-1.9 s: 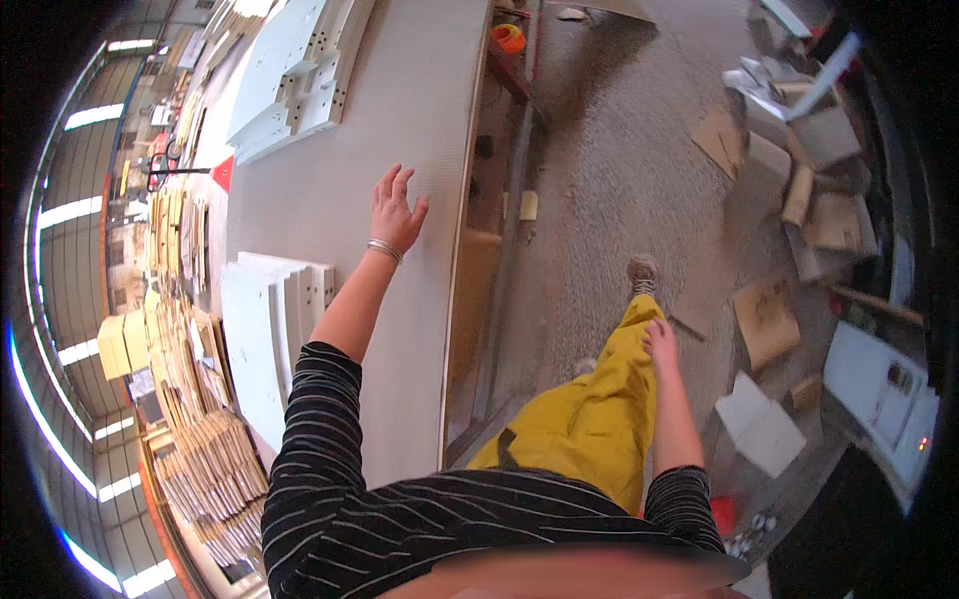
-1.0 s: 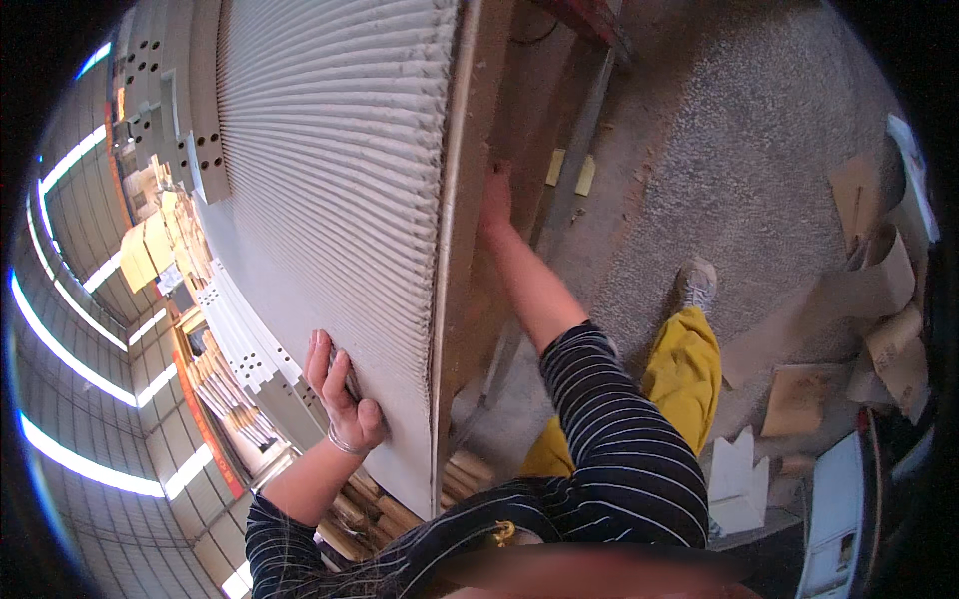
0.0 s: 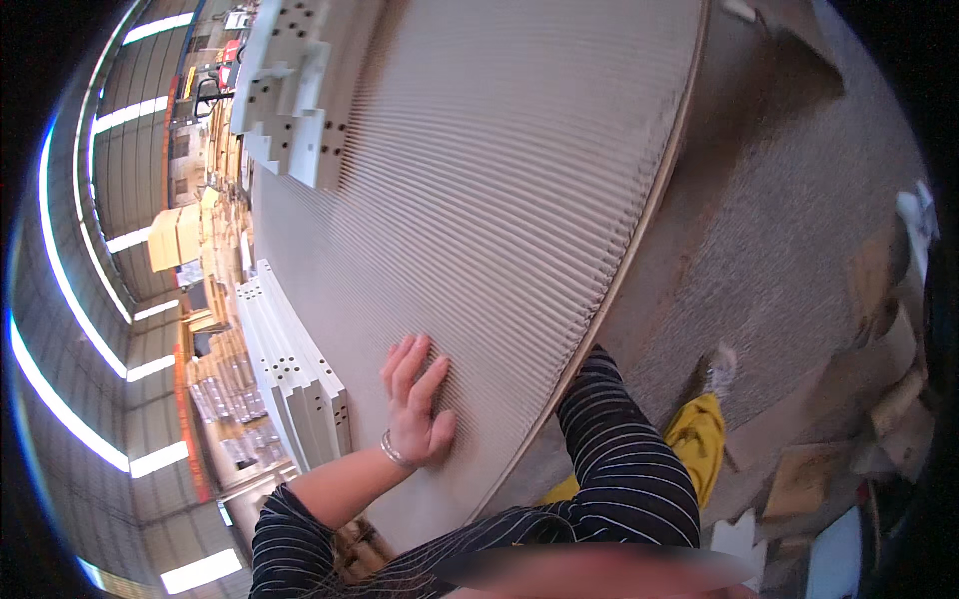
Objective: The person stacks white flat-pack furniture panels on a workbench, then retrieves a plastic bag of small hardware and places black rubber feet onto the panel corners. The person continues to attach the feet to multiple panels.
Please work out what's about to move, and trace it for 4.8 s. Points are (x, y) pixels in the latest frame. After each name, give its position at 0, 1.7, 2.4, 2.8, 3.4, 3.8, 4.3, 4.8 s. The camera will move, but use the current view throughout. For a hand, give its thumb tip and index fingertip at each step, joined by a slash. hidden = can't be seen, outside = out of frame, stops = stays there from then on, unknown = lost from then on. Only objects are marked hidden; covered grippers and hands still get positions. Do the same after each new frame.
black corner protector: hidden (469, 310) (420, 369) (416, 377) (408, 381) (423, 373) (412, 367) (403, 368)
left hand: (452, 410)/(440, 361) (436, 514)/(433, 499) (410, 431)/(393, 413) (410, 438)/(392, 419) (411, 446)/(396, 425) (414, 442)/(398, 420) (419, 448)/(405, 426) (417, 450)/(404, 428)
right hand: (515, 247)/(519, 241) (464, 345)/(473, 325) (401, 392)/(391, 365) (403, 391)/(385, 372) (393, 384)/(389, 382) (415, 386)/(401, 373) (404, 372)/(391, 364) (390, 375)/(384, 368)

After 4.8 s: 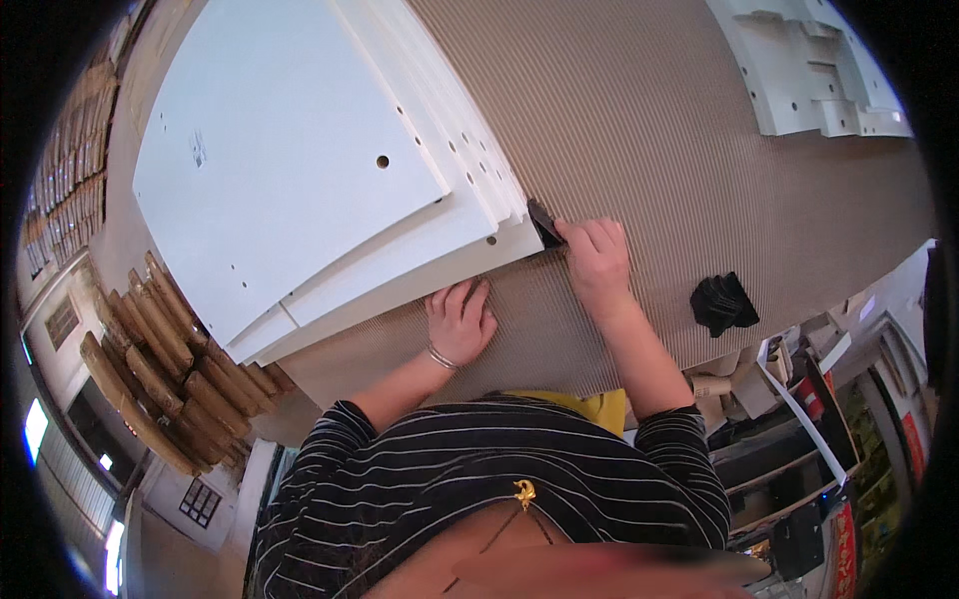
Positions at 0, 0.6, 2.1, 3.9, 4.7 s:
black corner protector: (544, 225) (533, 230) (460, 158) hidden hidden
left hand: (485, 311)/(484, 284) (480, 311)/(481, 285) (467, 168)/(449, 178) unknown
right hand: (566, 243)/(566, 233) (550, 247)/(553, 241) (665, 454)/(663, 454) unknown

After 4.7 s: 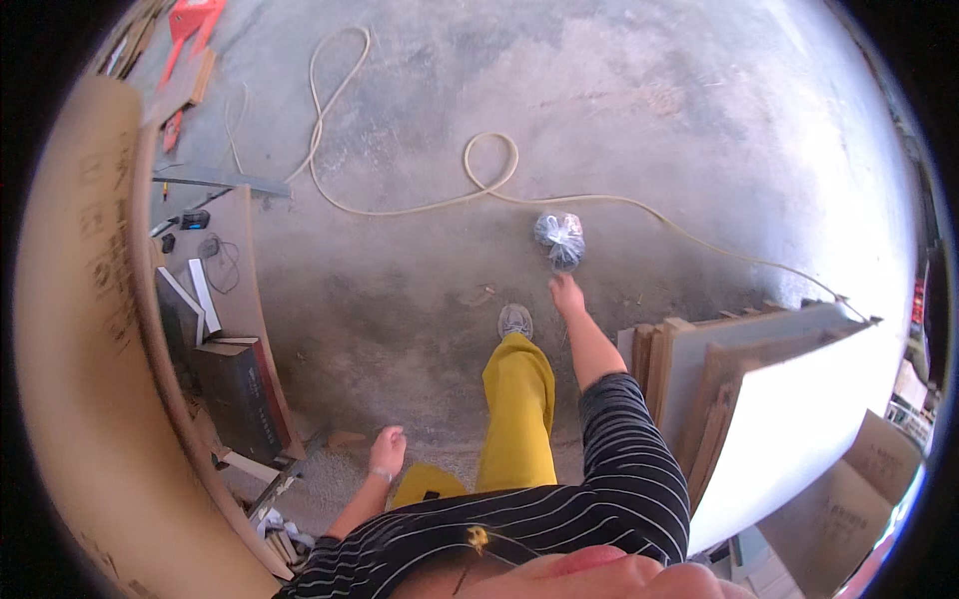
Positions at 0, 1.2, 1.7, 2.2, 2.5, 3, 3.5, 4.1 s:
clear plastic bag of hardware: (559, 238) (559, 238) (509, 274) (463, 349) (374, 584) outside outside (182, 577)
left hand: (406, 440)/(403, 433) (420, 562)/(420, 558) (473, 521)/(477, 519) (467, 537)/(459, 532) (427, 566)/(434, 551) outside outside (193, 573)/(189, 559)
right hand: (548, 285)/(558, 277) (475, 378)/(487, 368) (498, 297)/(514, 298) (488, 399)/(487, 396) (415, 598)/(422, 597) outside outside (185, 527)/(186, 518)

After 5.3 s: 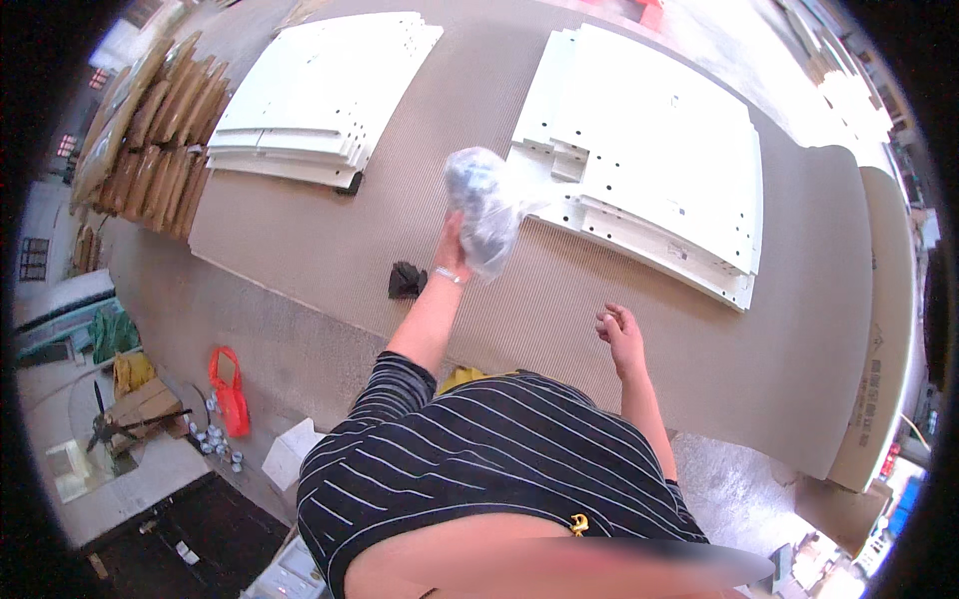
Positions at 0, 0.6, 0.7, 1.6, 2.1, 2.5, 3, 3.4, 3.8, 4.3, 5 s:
clear plastic bag of hardware: (484, 207) (544, 177) (545, 176) (555, 171) (553, 175) (549, 176) (541, 184) (550, 184) (549, 167) (546, 181) (546, 179)
left hand: (457, 217)/(473, 201) (541, 198)/(507, 167) (542, 196)/(508, 165) (545, 154)/(543, 139) (546, 149)/(543, 135) (550, 149)/(547, 139) (508, 152)/(503, 157) (515, 159)/(514, 157) (530, 168)/(528, 150) (571, 190)/(564, 159) (518, 165)/(498, 144)
right hand: (607, 318)/(606, 307) (555, 244)/(573, 218) (542, 236)/(563, 204) (535, 223)/(553, 188) (530, 240)/(549, 197) (548, 229)/(530, 202) (577, 205)/(558, 186) (589, 195)/(576, 179) (544, 198)/(551, 170) (618, 207)/(640, 186) (734, 317)/(738, 326)

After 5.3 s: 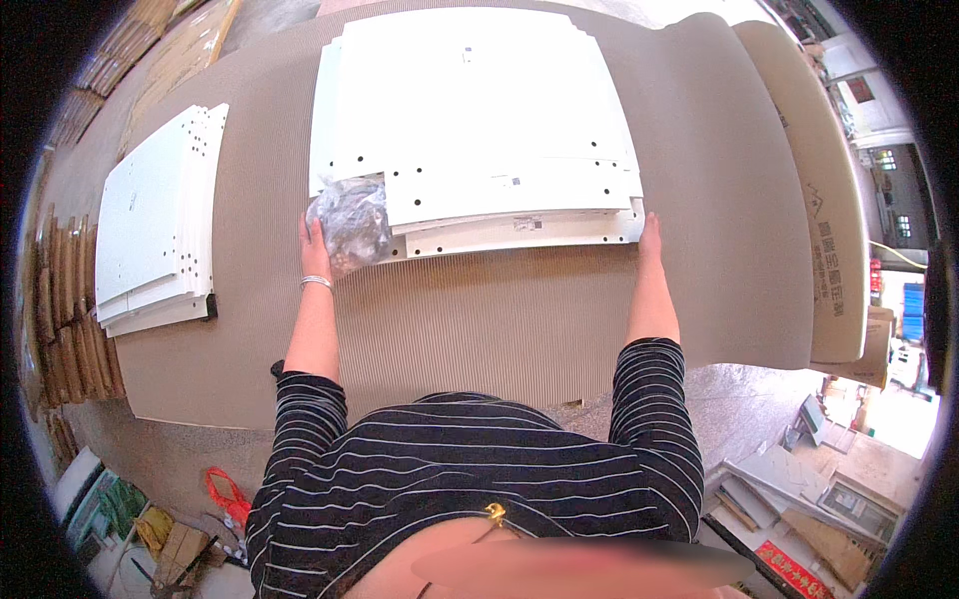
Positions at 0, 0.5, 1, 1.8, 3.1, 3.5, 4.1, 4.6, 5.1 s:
left hand: (315, 216)/(307, 213) (329, 219)/(312, 214) (317, 259)/(316, 256) (375, 272)/(358, 266) (301, 366)/(302, 347) (323, 293)/(324, 274) (333, 302)/(328, 283) (334, 306)/(329, 283) (335, 299)/(322, 262)
right hand: (643, 212)/(651, 213) (640, 208)/(640, 208) (610, 239)/(629, 223) (508, 361)/(519, 339) (330, 313)/(336, 307) (347, 298)/(357, 296) (350, 304)/(353, 293) (353, 305)/(346, 295) (352, 294)/(350, 285)

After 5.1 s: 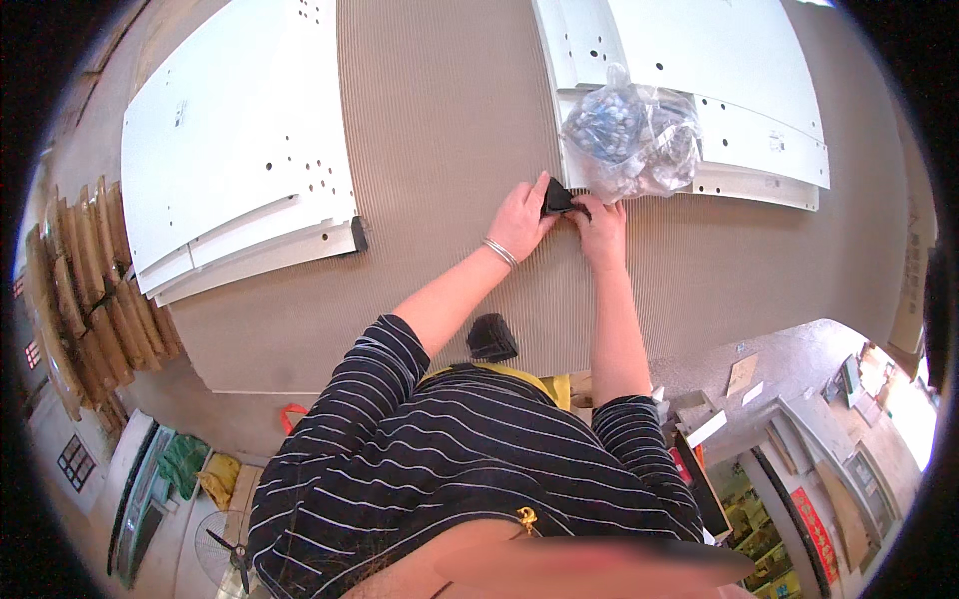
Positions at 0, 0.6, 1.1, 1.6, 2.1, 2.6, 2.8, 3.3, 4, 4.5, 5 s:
black corner protector: (557, 198) (559, 196) (559, 196) (560, 198) (567, 194) (573, 194) (571, 192) (578, 188) (580, 179) stops
left hand: (552, 219)/(545, 172) (548, 222)/(545, 190) (550, 219)/(549, 186) (541, 191)/(548, 180) (554, 176)/(561, 170) (560, 177)/(564, 174) (559, 175)/(565, 172) (569, 166)/(575, 159) (574, 166)/(575, 150) (473, 285)/(479, 265) (497, 320)/(483, 284)
right hand: (573, 214)/(573, 204) (574, 218)/(582, 215) (576, 217)/(588, 207) (544, 208)/(563, 222) (553, 197)/(565, 211) (563, 203)/(577, 211) (565, 202)/(576, 212) (574, 190)/(584, 204) (579, 188)/(593, 204) (558, 236)/(568, 228) (603, 406)/(606, 397)

